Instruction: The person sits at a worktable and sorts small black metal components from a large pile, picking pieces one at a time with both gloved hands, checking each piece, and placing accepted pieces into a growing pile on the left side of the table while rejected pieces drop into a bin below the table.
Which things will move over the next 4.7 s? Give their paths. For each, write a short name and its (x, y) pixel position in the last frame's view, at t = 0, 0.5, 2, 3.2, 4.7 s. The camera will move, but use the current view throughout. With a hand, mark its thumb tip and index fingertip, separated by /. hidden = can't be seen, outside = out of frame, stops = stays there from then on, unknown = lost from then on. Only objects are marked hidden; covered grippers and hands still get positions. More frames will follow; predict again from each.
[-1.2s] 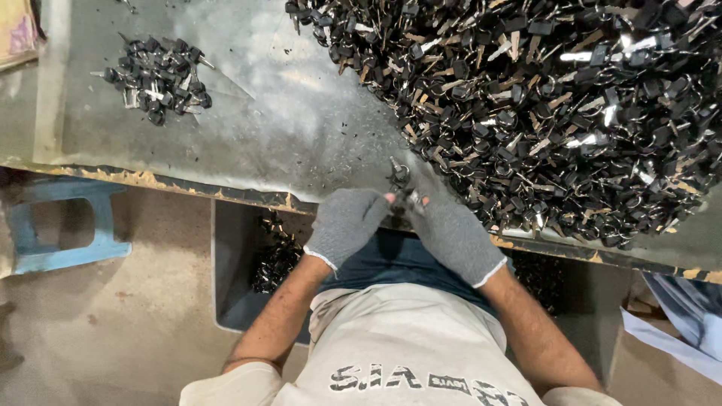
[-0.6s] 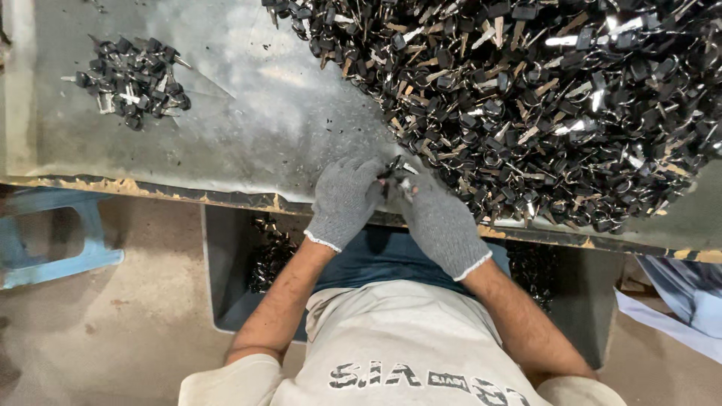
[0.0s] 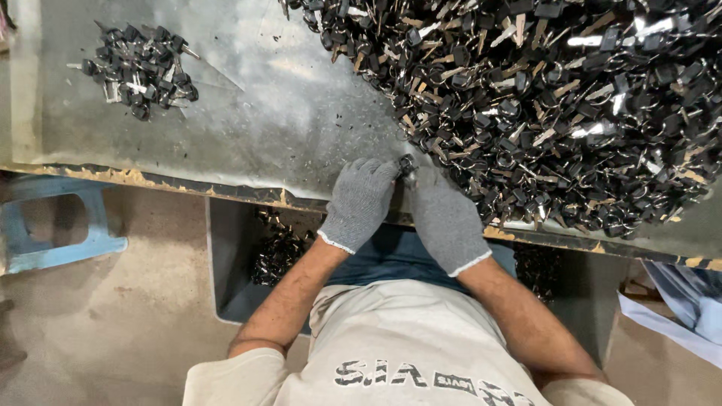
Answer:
black-headed keys on a ring: (406, 166) (405, 164) (186, 57) stops
black-headed keys on a ring: hidden hidden outside (412, 171) (408, 163)
left hand: (391, 183)/(393, 168) (386, 185)/(397, 162) outside (394, 186)/(396, 170) (390, 189)/(401, 169)
right hand: (419, 185)/(427, 169) (408, 184)/(412, 143) (416, 194)/(423, 161) (420, 195)/(426, 185) (407, 194)/(420, 153)

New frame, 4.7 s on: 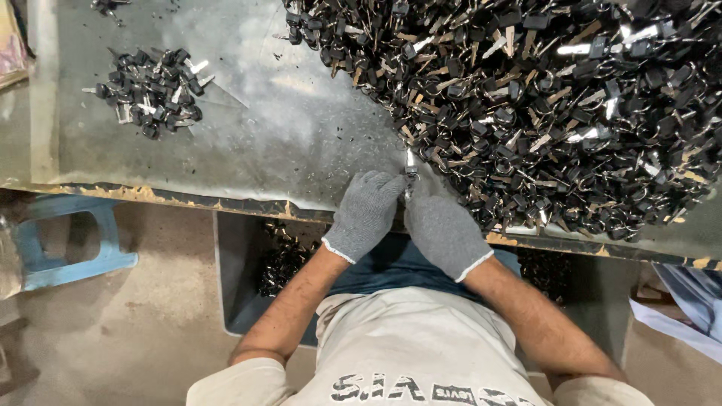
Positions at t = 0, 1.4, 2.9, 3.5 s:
black-headed keys on a ring: (410, 171) (414, 185) (402, 186) (398, 186)
left hand: (392, 198)/(403, 177) (394, 207)/(401, 184) (391, 196)/(388, 183) (386, 196)/(388, 185)
right hand: (409, 202)/(421, 162) (408, 218)/(418, 207) (413, 216)/(421, 216) (415, 208)/(421, 193)

